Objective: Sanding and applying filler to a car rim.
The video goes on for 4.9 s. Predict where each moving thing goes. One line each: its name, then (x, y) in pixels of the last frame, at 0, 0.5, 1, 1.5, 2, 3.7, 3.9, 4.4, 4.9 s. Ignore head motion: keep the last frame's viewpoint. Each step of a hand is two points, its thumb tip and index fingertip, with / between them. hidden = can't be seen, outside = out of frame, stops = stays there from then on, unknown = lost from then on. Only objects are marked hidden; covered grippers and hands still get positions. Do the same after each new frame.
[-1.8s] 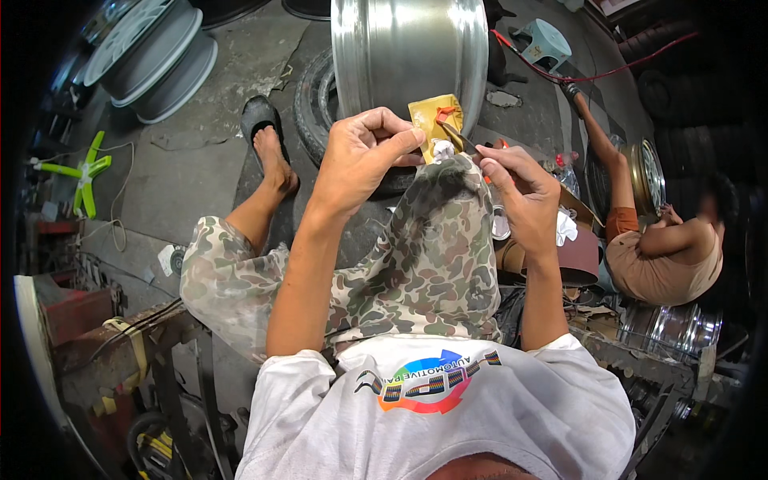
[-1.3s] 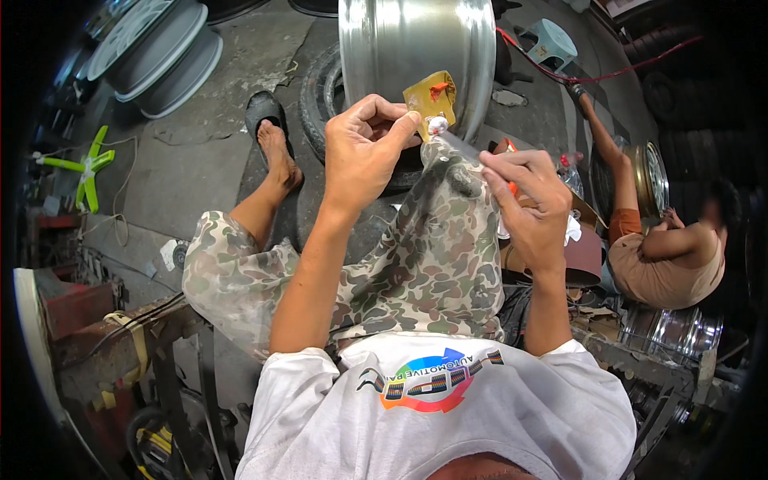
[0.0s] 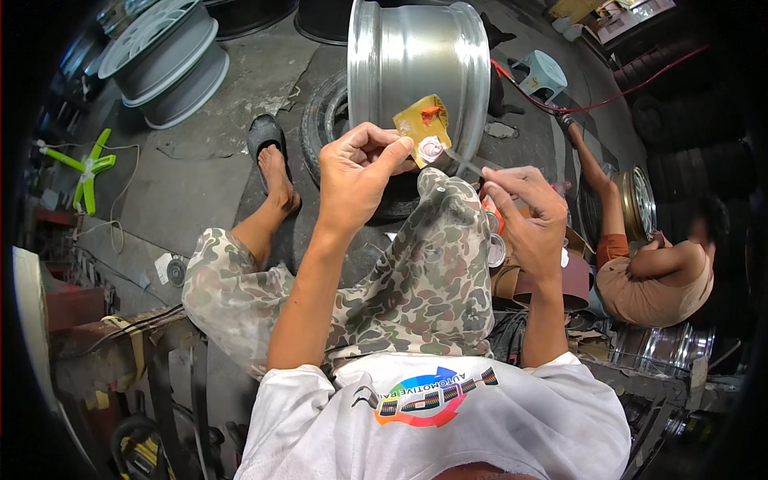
flat metal spatula blade: (462, 162) (455, 167) (470, 162) (459, 180) (451, 159) (446, 168) (456, 163) stops
right hand: (488, 190)/(487, 173) (488, 191)/(484, 174) (488, 181)/(484, 167) (481, 195)/(475, 182) (465, 193)/(470, 175) (484, 189)/(481, 171) (486, 181)/(483, 165) (486, 183)/(482, 167) (480, 178)/(475, 167)

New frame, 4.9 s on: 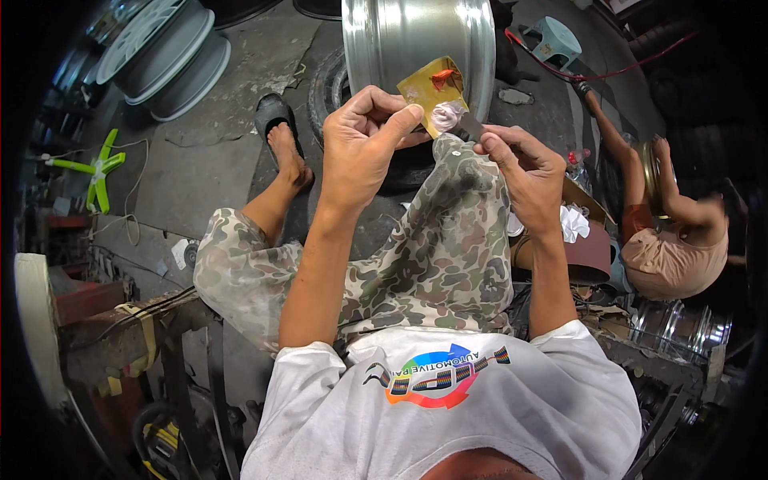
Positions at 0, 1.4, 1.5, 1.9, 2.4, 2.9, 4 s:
flat metal spatula blade: (470, 125) (471, 114) (472, 111) (461, 114) (467, 125) (453, 131) (453, 132)
right hand: (491, 141)/(485, 130) (501, 147)/(499, 128) (499, 142)/(497, 124) (495, 142)/(492, 123) (499, 156)/(495, 137) (493, 157)/(488, 141) (491, 153)/(484, 135)

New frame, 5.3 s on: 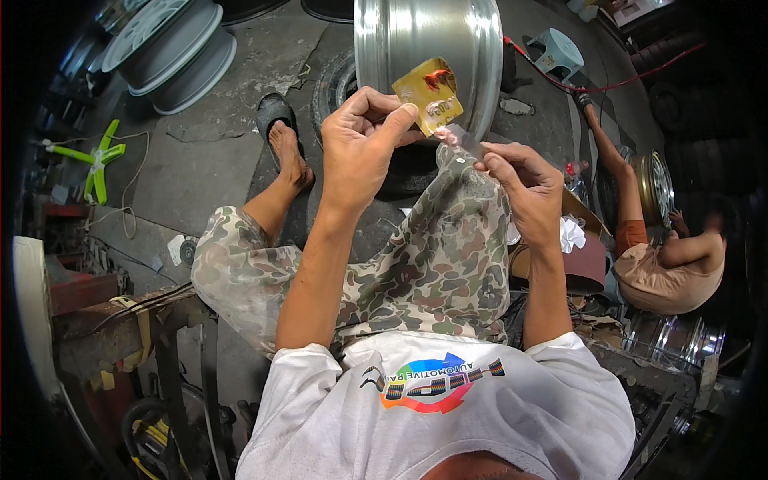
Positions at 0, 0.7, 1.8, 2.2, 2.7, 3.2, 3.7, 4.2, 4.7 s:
yellow mixing card with filler: (428, 95) (423, 94) (424, 94) (424, 94) (422, 93) (430, 100) (420, 92) (423, 92) (410, 107)
flat metal spatula blade: (464, 142) (450, 128) (468, 143) (454, 131) (457, 135) (479, 123) (459, 148) (452, 123) (524, 149)
left hand: (410, 106)/(408, 113) (409, 106)/(405, 114) (410, 106)/(404, 112) (404, 109)/(404, 118) (409, 104)/(403, 112) (416, 112)/(406, 118) (402, 104)/(398, 111) (400, 107)/(402, 118) (391, 117)/(395, 120)
right hand: (491, 161)/(484, 147) (484, 163)/(481, 147) (488, 165)/(483, 152) (475, 163)/(475, 147) (487, 165)/(486, 152) (498, 150)/(495, 133) (485, 166)/(478, 150) (473, 158)/(475, 138) (530, 163)/(535, 148)

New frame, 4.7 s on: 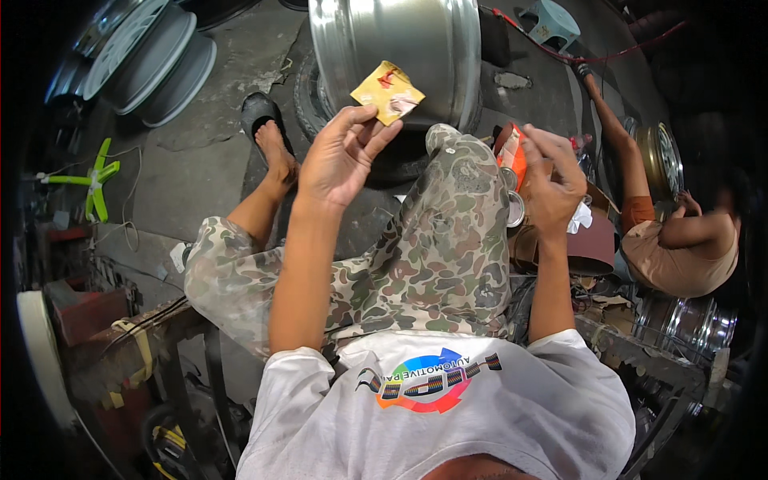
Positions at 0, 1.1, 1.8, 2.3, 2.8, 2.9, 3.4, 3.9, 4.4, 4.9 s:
yellow mixing card with filler: (388, 92) (365, 196) stops
flat metal spatula blade: (518, 130) (458, 211) (457, 208) (447, 218) (447, 224) (446, 230) (448, 234) (440, 233) (448, 197) (439, 199)
white wiping cloth: hidden (430, 213) (428, 217) (433, 205) (422, 207) (422, 207) (422, 208) (409, 211) (420, 211) (410, 217)
left hand: (365, 106)/(371, 108) (417, 217)/(408, 209) (419, 201)/(422, 207) (434, 209)/(436, 210) (444, 223)/(442, 226) (444, 224)/(443, 227) (447, 222)/(451, 224) (417, 219)/(413, 230) (421, 240)/(415, 242) (341, 213)/(339, 217)
right hand: (526, 145)/(531, 128) (464, 224)/(460, 225) (461, 222)/(460, 223) (449, 221)/(449, 220) (447, 234)/(446, 236) (447, 239)/(446, 241) (452, 240)/(451, 242) (450, 240)/(447, 241) (454, 203)/(459, 194) (488, 178)/(514, 170)

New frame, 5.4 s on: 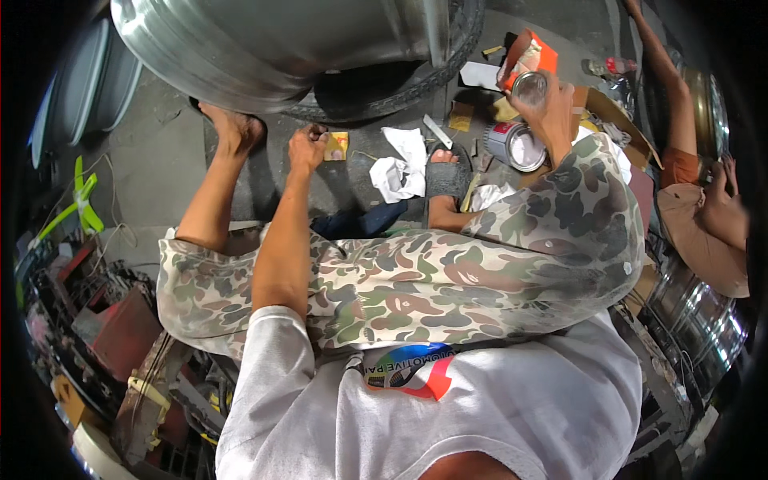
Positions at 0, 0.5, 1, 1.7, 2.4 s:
yellow mixing card with filler: (336, 146) (330, 139) (271, 216) hidden hidden
round metal can lid: (529, 91) (532, 143) (523, 164) (373, 412) hidden
left hand: (325, 136)/(320, 131) (319, 127)/(317, 126) (280, 161)/(285, 158) unknown
right hand: (515, 98)/(545, 74) (521, 113)/(535, 89) (581, 81)/(586, 67) unknown

